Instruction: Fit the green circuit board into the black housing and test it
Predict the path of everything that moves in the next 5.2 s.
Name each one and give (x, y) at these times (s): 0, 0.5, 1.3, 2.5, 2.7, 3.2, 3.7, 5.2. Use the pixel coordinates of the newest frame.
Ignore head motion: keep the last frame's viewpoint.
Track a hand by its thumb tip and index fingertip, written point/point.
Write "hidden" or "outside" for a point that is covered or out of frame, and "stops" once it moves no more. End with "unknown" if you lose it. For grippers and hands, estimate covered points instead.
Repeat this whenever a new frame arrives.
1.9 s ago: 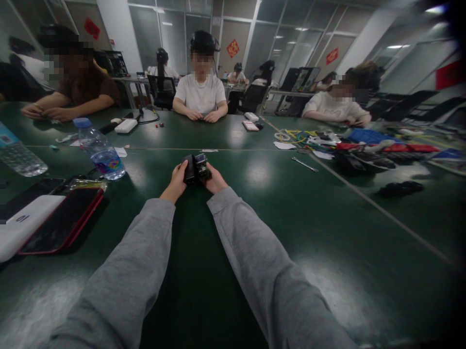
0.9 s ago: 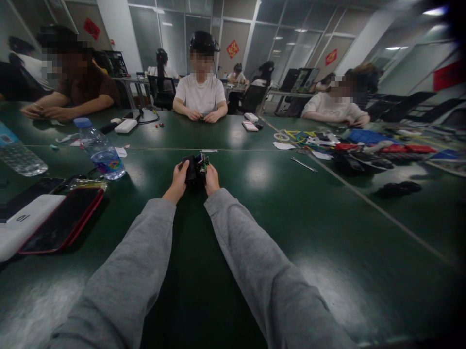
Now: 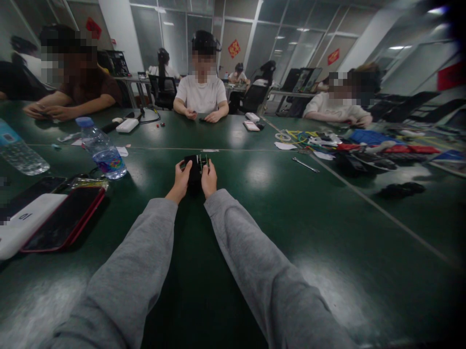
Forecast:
black plastic housing: (191, 171) (181, 171) (184, 170) (196, 164) (201, 164) (202, 164) (205, 166) (193, 166)
green circuit board: (203, 166) (181, 163) (187, 165) hidden hidden hidden hidden (209, 165)
left hand: (191, 162)/(186, 160) (176, 162)/(185, 160) (179, 160)/(189, 160) (193, 163)/(188, 156) (200, 165)/(193, 156) (208, 170)/(197, 153) (215, 177)/(201, 154) (188, 159)/(194, 161)
right hand: (205, 165)/(207, 158) (198, 162)/(194, 158) (199, 162)/(192, 165) (203, 163)/(202, 162) (208, 164)/(206, 163) (211, 165)/(207, 164) (212, 165)/(207, 163) (213, 164)/(209, 160)

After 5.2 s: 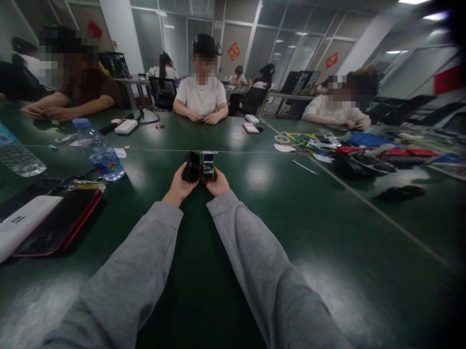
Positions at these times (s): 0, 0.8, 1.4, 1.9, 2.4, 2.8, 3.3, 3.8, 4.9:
green circuit board: (208, 167) (208, 167) (206, 168) (207, 166) (204, 165) (202, 164) (185, 165) stops
right hand: (212, 167)/(208, 162) (210, 166)/(206, 163) (210, 165)/(206, 164) (212, 164)/(210, 164) (208, 162)/(209, 161) (201, 162)/(205, 160) (205, 165)/(202, 166) stops

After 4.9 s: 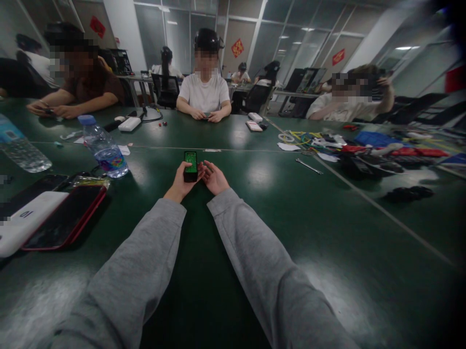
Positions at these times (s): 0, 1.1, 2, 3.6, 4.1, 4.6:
black plastic housing: (190, 169) (203, 165) (182, 166) hidden (195, 168) (196, 168)
green circuit board: (191, 162) hidden (208, 168) stops
left hand: (192, 165)/(198, 161) (204, 162)/(199, 154) (177, 159)/(183, 161) unknown

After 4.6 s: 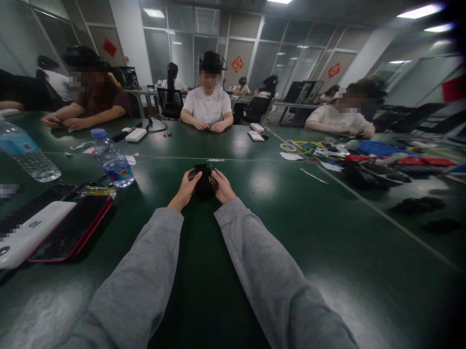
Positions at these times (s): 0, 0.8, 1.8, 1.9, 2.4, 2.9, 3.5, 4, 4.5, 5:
black plastic housing: (201, 178) (191, 178) (205, 174) (207, 173) (188, 169) (189, 178) (193, 180) (198, 179) stops
green circuit board: (210, 177) (194, 174) hidden hidden (211, 176) (214, 178) (212, 178) (217, 176) (212, 171) (207, 171)
left hand: (201, 173)/(196, 169) (188, 167)/(196, 169) (209, 173)/(202, 163) (210, 173)/(203, 162) (184, 162)/(191, 163) (183, 167)/(195, 170) (189, 169)/(196, 172) (192, 173)/(193, 176) (192, 172)/(195, 174) (194, 174)/(200, 174)
right hand: (212, 173)/(213, 168) (211, 173)/(208, 169) (212, 172)/(204, 172) (213, 172)/(205, 172) (217, 172)/(209, 171) (217, 171)/(210, 172) (216, 174)/(210, 172) (223, 173)/(218, 172) (215, 165)/(215, 162) (210, 167)/(213, 162)

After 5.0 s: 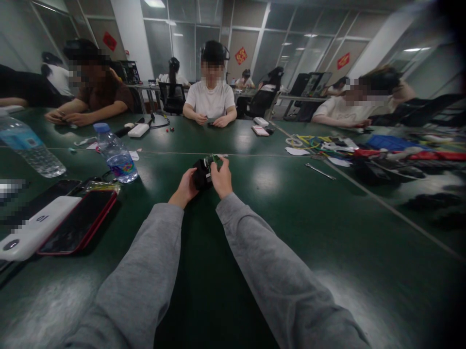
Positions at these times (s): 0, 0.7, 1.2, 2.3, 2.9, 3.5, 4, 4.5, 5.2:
black plastic housing: (202, 174) (200, 175) (202, 178) (212, 170) (209, 162) (196, 175) stops
green circuit board: (211, 166) (210, 165) (204, 172) hidden (221, 171) (219, 171) (216, 173) (212, 171) (210, 166)
left hand: (198, 169)/(204, 169) (199, 168)/(205, 168) (198, 167)/(205, 168) (216, 174)/(210, 159) (209, 164)/(203, 150) (195, 164)/(200, 167) (195, 170)/(197, 173) (201, 171)/(200, 168) (199, 170)/(201, 167)
right hand: (214, 162)/(217, 157) (207, 168)/(212, 159) unknown

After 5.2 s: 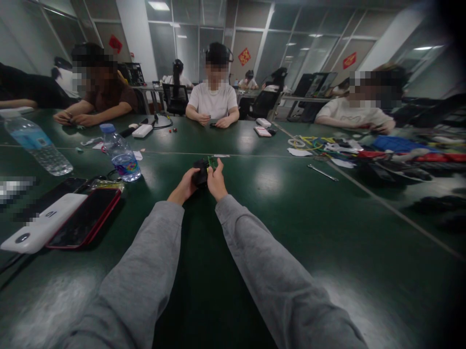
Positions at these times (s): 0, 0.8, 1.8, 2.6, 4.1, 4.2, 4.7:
black plastic housing: (201, 173) (197, 175) (201, 161) (198, 173) stops
green circuit board: (211, 166) (201, 171) (217, 171) (216, 172) (214, 170) (211, 168) (205, 167)
left hand: (201, 169)/(202, 166) (197, 167)/(201, 168) (196, 156)/(199, 156) (195, 164)/(204, 166) (198, 164)/(199, 167) stops
right hand: (210, 166)/(216, 157) (217, 169)/(214, 167) (223, 172)/(215, 165) (221, 171)/(211, 166) (218, 165)/(217, 160) (216, 165)/(216, 160) (205, 168)/(209, 160)

